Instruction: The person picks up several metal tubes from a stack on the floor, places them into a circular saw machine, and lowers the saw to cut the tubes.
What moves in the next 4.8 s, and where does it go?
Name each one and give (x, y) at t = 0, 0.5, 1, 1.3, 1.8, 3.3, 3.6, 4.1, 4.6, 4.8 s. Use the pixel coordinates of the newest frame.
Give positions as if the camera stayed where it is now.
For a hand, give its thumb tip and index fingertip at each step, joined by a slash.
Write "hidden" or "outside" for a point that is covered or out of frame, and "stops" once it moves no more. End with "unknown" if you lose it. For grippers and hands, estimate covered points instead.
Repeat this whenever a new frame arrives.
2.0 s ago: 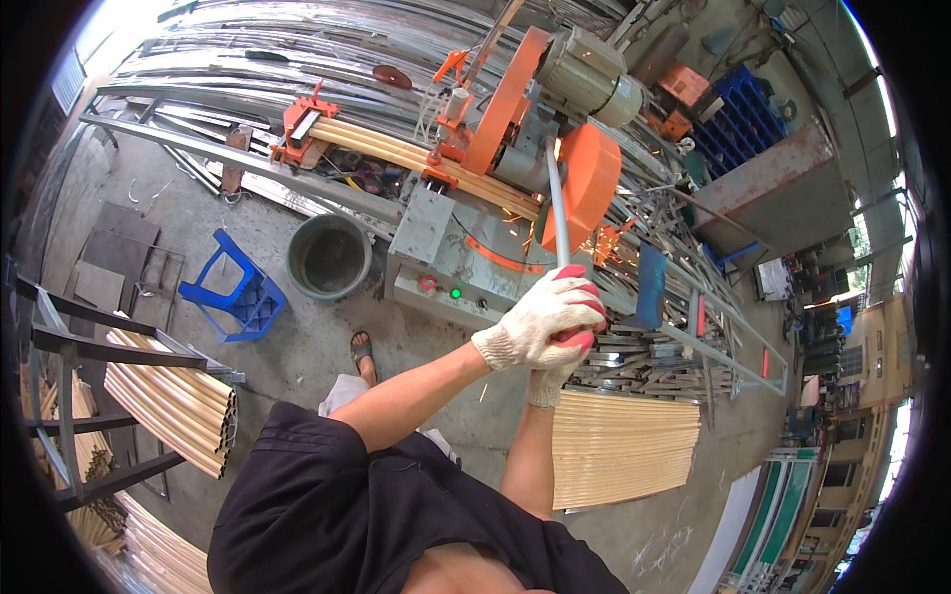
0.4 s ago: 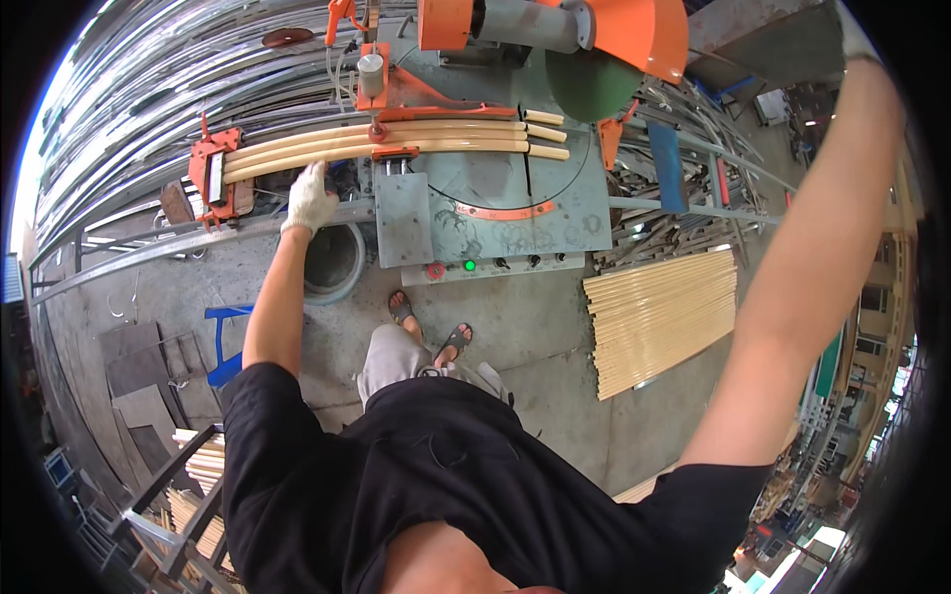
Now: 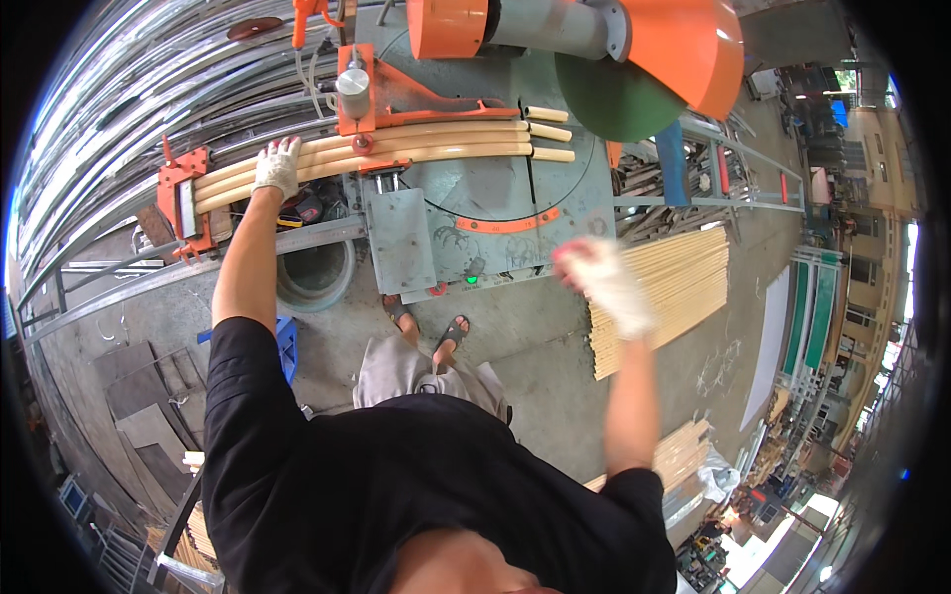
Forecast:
bundle of three beige metal tubes: (360, 150) (363, 151) (355, 154) (307, 217) (284, 426) (408, 524) (323, 503) (262, 469) (260, 461) (260, 461)
left hand: (289, 179)/(296, 137) (293, 187)/(301, 144) (300, 174)/(305, 144) (248, 252)/(248, 225) (301, 477)/(274, 467) (464, 531)/(451, 540) (359, 501)/(356, 512) (269, 462)/(277, 477) (287, 448)/(275, 459) (330, 446)/(311, 449)
right hand: (567, 250)/(574, 253) (505, 279)/(515, 289) (512, 302)/(525, 306) (521, 347)/(530, 347) (503, 345)/(514, 345) (499, 341)/(503, 337) (462, 363)/(468, 358) (439, 359)/(447, 355) (447, 400)/(461, 398) (488, 402)/(499, 399)

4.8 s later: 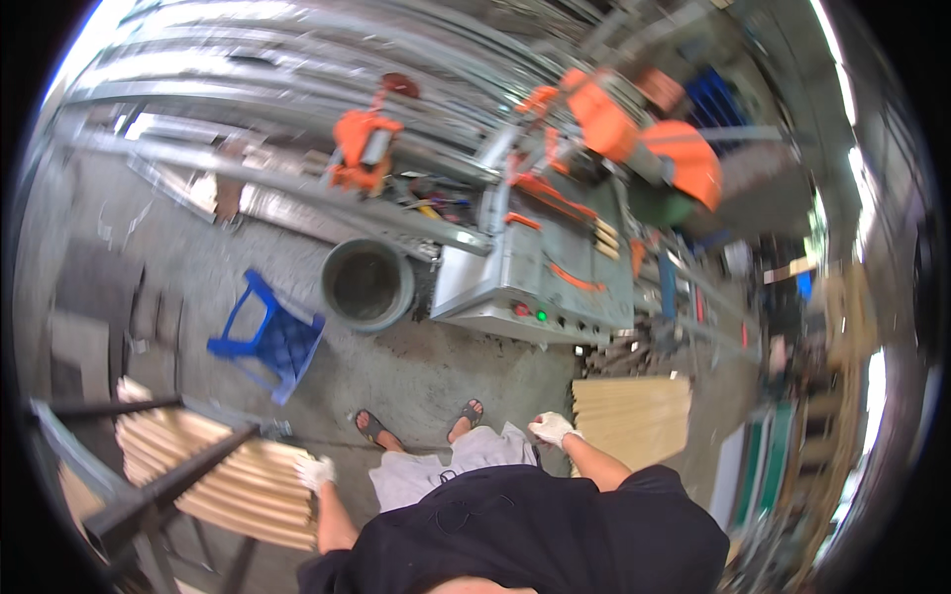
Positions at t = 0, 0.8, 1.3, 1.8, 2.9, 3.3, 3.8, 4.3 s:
three short beige tube offcuts: (606, 239) (606, 239) (595, 231) (667, 278) hidden hidden hidden hidden
bundle of three long beige metal tubes: hidden hidden hidden hidden (582, 428) (584, 426) (613, 446) (627, 452)
left hand: (322, 460)/(293, 457) (591, 298)/(599, 279) (595, 249)/(600, 227) (666, 295)/(659, 279) (574, 397)/(565, 391) (581, 393)/(571, 387) (618, 415)/(611, 412) (632, 456)/(625, 459)
right hand: (531, 426)/(537, 429) (553, 499)/(545, 501) (561, 504)/(555, 509) (590, 470)/(581, 473) (561, 440)/(558, 436) (564, 441)/(565, 435) (574, 475)/(568, 475) (538, 531)/(527, 527)

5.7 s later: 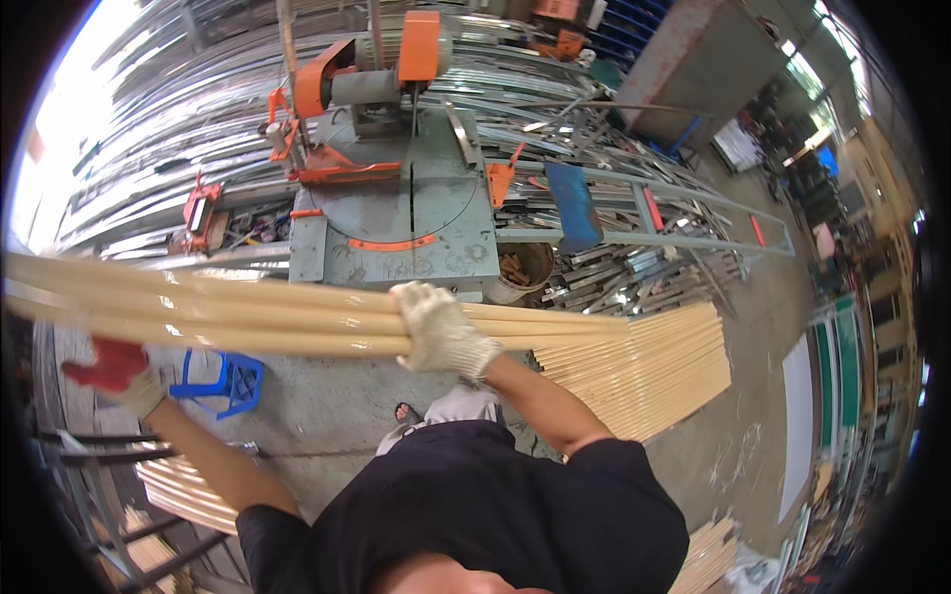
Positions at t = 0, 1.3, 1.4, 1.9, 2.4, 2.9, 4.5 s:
orange circular saw head with lever: (416, 56) (416, 56) (416, 56) (416, 56) (416, 56) (416, 56) (385, 67)
bundle of three long beige metal tubes: (349, 322) (294, 202) (305, 205) (316, 206) (311, 205) (260, 161) (251, 166)
left hand: (65, 359)/(94, 307) (241, 207)/(250, 206) (251, 202)/(261, 200) (258, 201)/(266, 200) (253, 205)/(261, 205) (247, 204)/(256, 204) (228, 349)/(228, 359)
right hand: (404, 345)/(401, 287) (396, 211)/(406, 186) (402, 211)/(416, 190) (404, 210)/(420, 188) (380, 223)/(396, 199) (409, 325)/(420, 331) outside

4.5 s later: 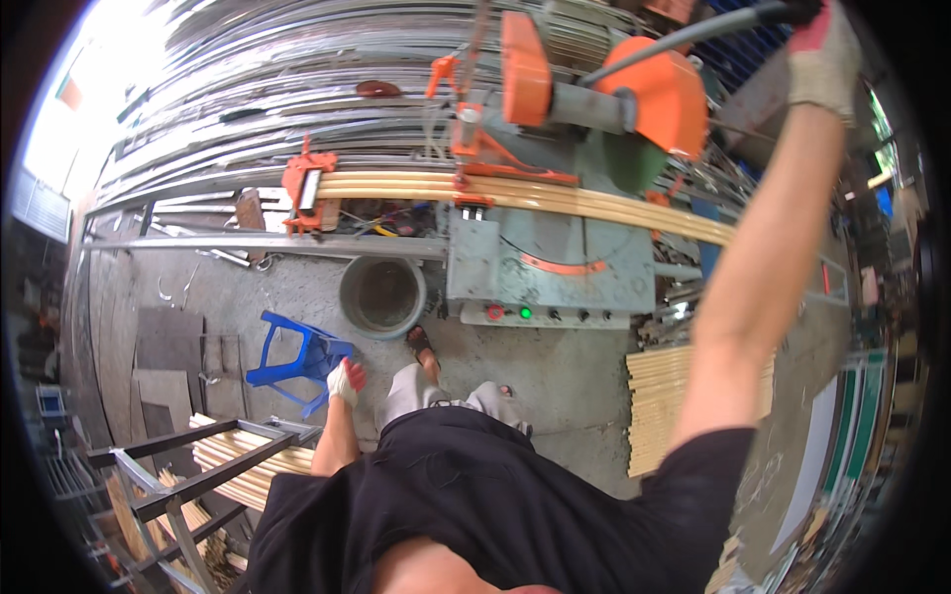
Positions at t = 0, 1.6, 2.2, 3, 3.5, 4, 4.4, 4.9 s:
orange circular saw head with lever: (646, 101) (637, 100) (637, 100) (637, 100) (637, 100) (650, 86) (655, 156) (658, 190)
bundle of three long beige metal tubes: (513, 195) (483, 184) (450, 185) (455, 191) (476, 199) (541, 195) stops
left hand: (342, 354)/(344, 366) (414, 173)/(407, 168) (422, 172)/(408, 182) (420, 171)/(405, 183) (417, 175)/(402, 185) (377, 267)/(366, 256) (445, 312)/(440, 298) (709, 395)/(726, 369)

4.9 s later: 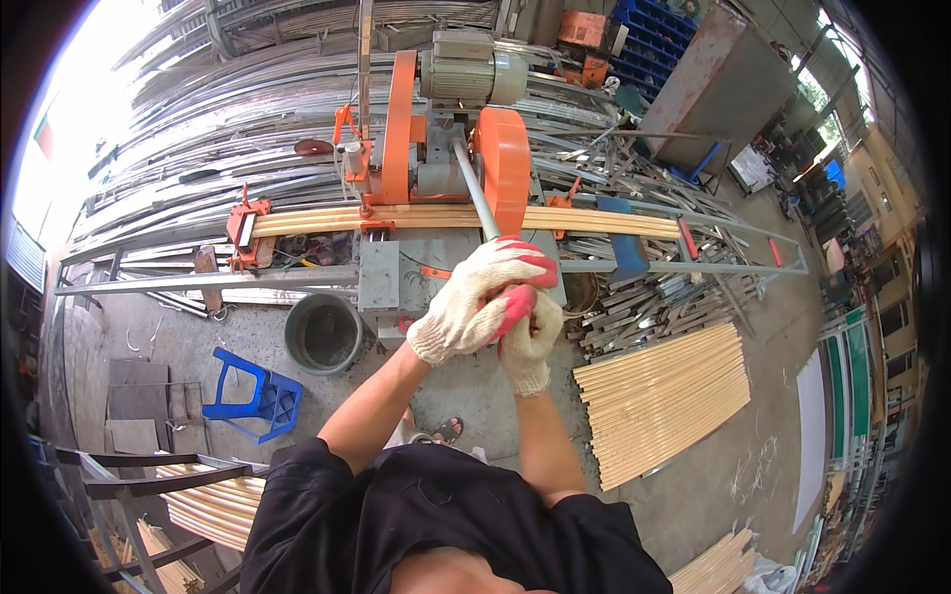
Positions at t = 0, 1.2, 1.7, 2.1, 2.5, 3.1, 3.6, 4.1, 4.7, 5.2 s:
orange circular saw head with lever: (499, 166) (485, 170) (486, 175) (486, 176) (487, 178) (480, 164) (478, 129) (477, 100) stops
bundle of three long beige metal tubes: (453, 217) (453, 217) (453, 217) (453, 217) (453, 217) (453, 217) (453, 217) (364, 231) stops
left hand: (527, 302)/(546, 276) (516, 321)/(531, 302) (506, 340)/(534, 315) (505, 344)/(523, 327) (497, 355)/(526, 332) (437, 331)/(440, 286) (331, 277)/(327, 262) (322, 227)/(327, 208) (319, 237)/(328, 214) (325, 230)/(331, 221)
right hand: (507, 301)/(500, 293) (516, 319)/(513, 320) (506, 332)/(504, 337) (499, 340)/(501, 346) (495, 348)/(498, 353) (502, 308)/(493, 317) unknown

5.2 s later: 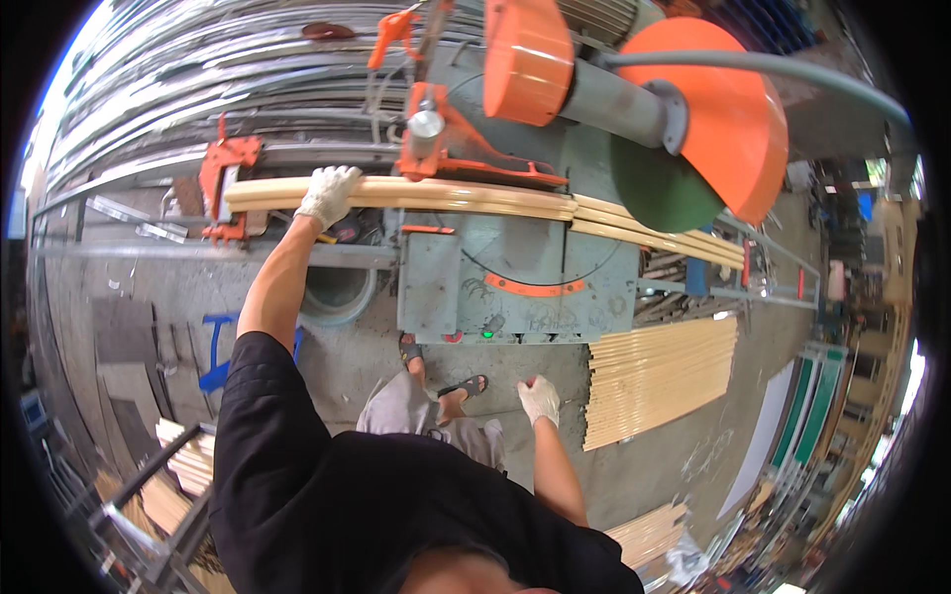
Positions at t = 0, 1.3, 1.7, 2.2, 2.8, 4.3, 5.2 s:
bundle of three long beige metal tubes: (401, 195) (338, 485) (405, 563) (271, 540) (237, 515) (246, 528) hidden
left hand: (346, 193)/(355, 178) (363, 480)/(352, 477) (446, 558)/(443, 560) (302, 520)/(301, 528) (258, 495)/(252, 504) (250, 584)/(247, 589) (367, 464)/(361, 456)
right hand: (521, 383)/(532, 386) (535, 398)/(538, 397) (519, 400)/(522, 394) (426, 426)/(433, 421) (378, 445)/(388, 440) (435, 456)/(443, 454) (542, 423)/(541, 425)

